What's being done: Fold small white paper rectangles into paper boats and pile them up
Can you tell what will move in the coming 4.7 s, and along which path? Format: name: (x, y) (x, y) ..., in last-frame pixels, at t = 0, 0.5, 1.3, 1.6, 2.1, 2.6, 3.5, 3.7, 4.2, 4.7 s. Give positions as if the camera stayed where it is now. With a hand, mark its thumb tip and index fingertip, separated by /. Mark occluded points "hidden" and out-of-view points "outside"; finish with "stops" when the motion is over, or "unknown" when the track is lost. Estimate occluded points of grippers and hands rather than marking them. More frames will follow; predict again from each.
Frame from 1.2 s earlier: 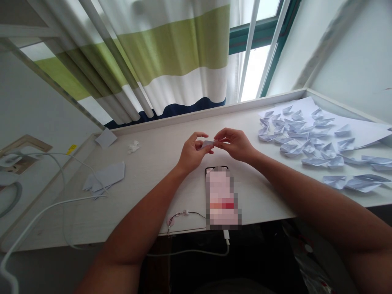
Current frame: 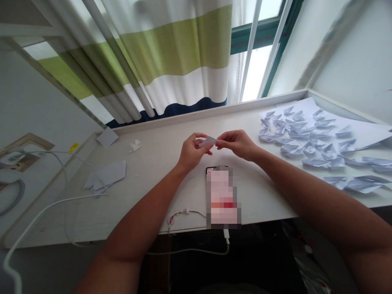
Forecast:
small white folded paper boat: (208, 141) (212, 135) (214, 136) (215, 136) (215, 136) (214, 138) (213, 142) (214, 142) (214, 144) (212, 145)
left hand: (216, 144)/(207, 138) (210, 139)/(204, 138) (210, 138)/(207, 138) (211, 143)/(213, 140) (207, 143)/(205, 132) (212, 140)/(212, 145) (215, 143)/(211, 150) (217, 145)/(212, 150) (217, 146)/(214, 151) (215, 150)/(212, 137)
right hand: (215, 144)/(215, 144) (218, 136)/(218, 138) (217, 138)/(219, 142) (219, 134)/(224, 141) (216, 136)/(224, 140) (215, 138)/(221, 142) (212, 143)/(218, 147) (211, 146)/(217, 150) (212, 146)/(217, 151) (212, 143)/(218, 150)

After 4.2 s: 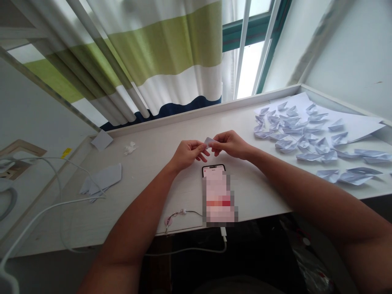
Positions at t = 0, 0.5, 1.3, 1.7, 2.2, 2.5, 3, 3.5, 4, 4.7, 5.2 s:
small white folded paper boat: (208, 143) (206, 144) (209, 143) (206, 142) (207, 143) (206, 144) (211, 151) (207, 144) stops
left hand: (211, 145)/(209, 150) (210, 149)/(207, 136) (211, 146)/(209, 138) (206, 141)/(207, 136) (213, 147)/(204, 134) (214, 146)/(209, 146) (217, 152)/(212, 151) (212, 145)/(209, 148) (208, 141)/(207, 146) (212, 144)/(207, 142) (209, 140)/(206, 141)
right hand: (206, 145)/(212, 150) (207, 142)/(213, 149) (207, 143)/(209, 141) (209, 143)/(204, 144) (206, 142)/(209, 147) (207, 141)/(210, 147) (206, 145)/(210, 148) (208, 144)/(213, 148) (208, 150)/(203, 138) (208, 141)/(209, 144) (206, 142)/(208, 142)

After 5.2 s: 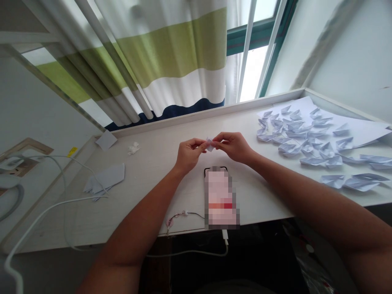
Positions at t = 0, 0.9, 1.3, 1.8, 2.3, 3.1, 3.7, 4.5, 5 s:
right hand: (209, 144)/(211, 144) (209, 143)/(212, 147) (211, 141)/(211, 140) (212, 142)/(210, 142) (210, 145)/(210, 144) (209, 142)/(207, 140) (209, 144)/(208, 137) (208, 143)/(210, 143) (212, 136)/(215, 139)

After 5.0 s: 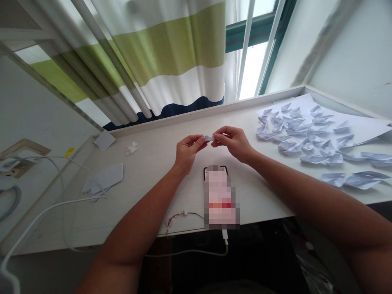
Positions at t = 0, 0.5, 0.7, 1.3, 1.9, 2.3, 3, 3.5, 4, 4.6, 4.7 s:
small white folded paper boat: (209, 139) (209, 138) (209, 139) (209, 140) (213, 141) (209, 140) (211, 144) (210, 145) (211, 146) (231, 125) (239, 122)
left hand: (207, 138)/(204, 137) (206, 136)/(202, 139) (213, 143)/(201, 142) (212, 142)/(203, 138) (213, 141)/(209, 140) (210, 141)/(205, 141) (213, 144)/(208, 141) (212, 144)/(208, 147) (210, 145)/(209, 147) (226, 131)/(226, 129) (232, 128)/(235, 126)
right hand: (211, 136)/(214, 138) (214, 132)/(217, 134) (214, 132)/(217, 135) (208, 143)/(208, 139) (210, 143)/(213, 145) (211, 138)/(209, 137) (208, 143)/(208, 139) (208, 144)/(207, 142) (209, 143)/(211, 142) (233, 119)/(235, 120) (241, 115)/(244, 116)

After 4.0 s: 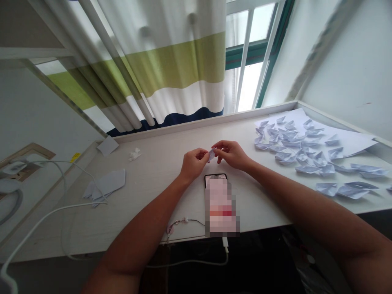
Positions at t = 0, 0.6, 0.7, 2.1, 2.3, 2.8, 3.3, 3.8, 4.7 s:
small white folded paper boat: (211, 154) (231, 135) (238, 132) (253, 135) stops
small white paper rectangle: (110, 182) (110, 182) (110, 182) (110, 182) (110, 182) (110, 182) (114, 183) (185, 145) (204, 159)
left hand: (211, 154)/(210, 155) (226, 141)/(226, 138) (232, 138)/(234, 136) (240, 133)/(242, 130) (204, 141)/(207, 138) (104, 202)/(106, 189) (113, 193)/(119, 190) (177, 144)/(177, 148) (195, 151)/(198, 160)
right hand: (210, 151)/(212, 151) (233, 129)/(235, 131) (240, 126)/(242, 128) (250, 126)/(253, 123) (216, 133)/(214, 128) (120, 190)/(111, 184) (126, 182)/(128, 183) (178, 144)/(188, 145) (215, 156)/(208, 156)

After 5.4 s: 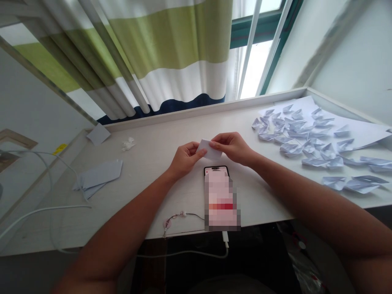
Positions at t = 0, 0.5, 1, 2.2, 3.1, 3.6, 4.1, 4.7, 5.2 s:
left hand: (210, 149)/(206, 149) (210, 146)/(206, 148) (207, 143)/(204, 150) (210, 149)/(206, 149) (212, 153)/(209, 152) (209, 148)/(205, 151) (202, 145)/(207, 146) (208, 150)/(207, 143) (208, 147)/(208, 147)
right hand: (208, 144)/(209, 147) (210, 148)/(215, 149) (209, 144)/(212, 150) (208, 147)/(212, 154) (210, 142)/(217, 151) (209, 146)/(213, 151) (213, 146)/(209, 145) stops

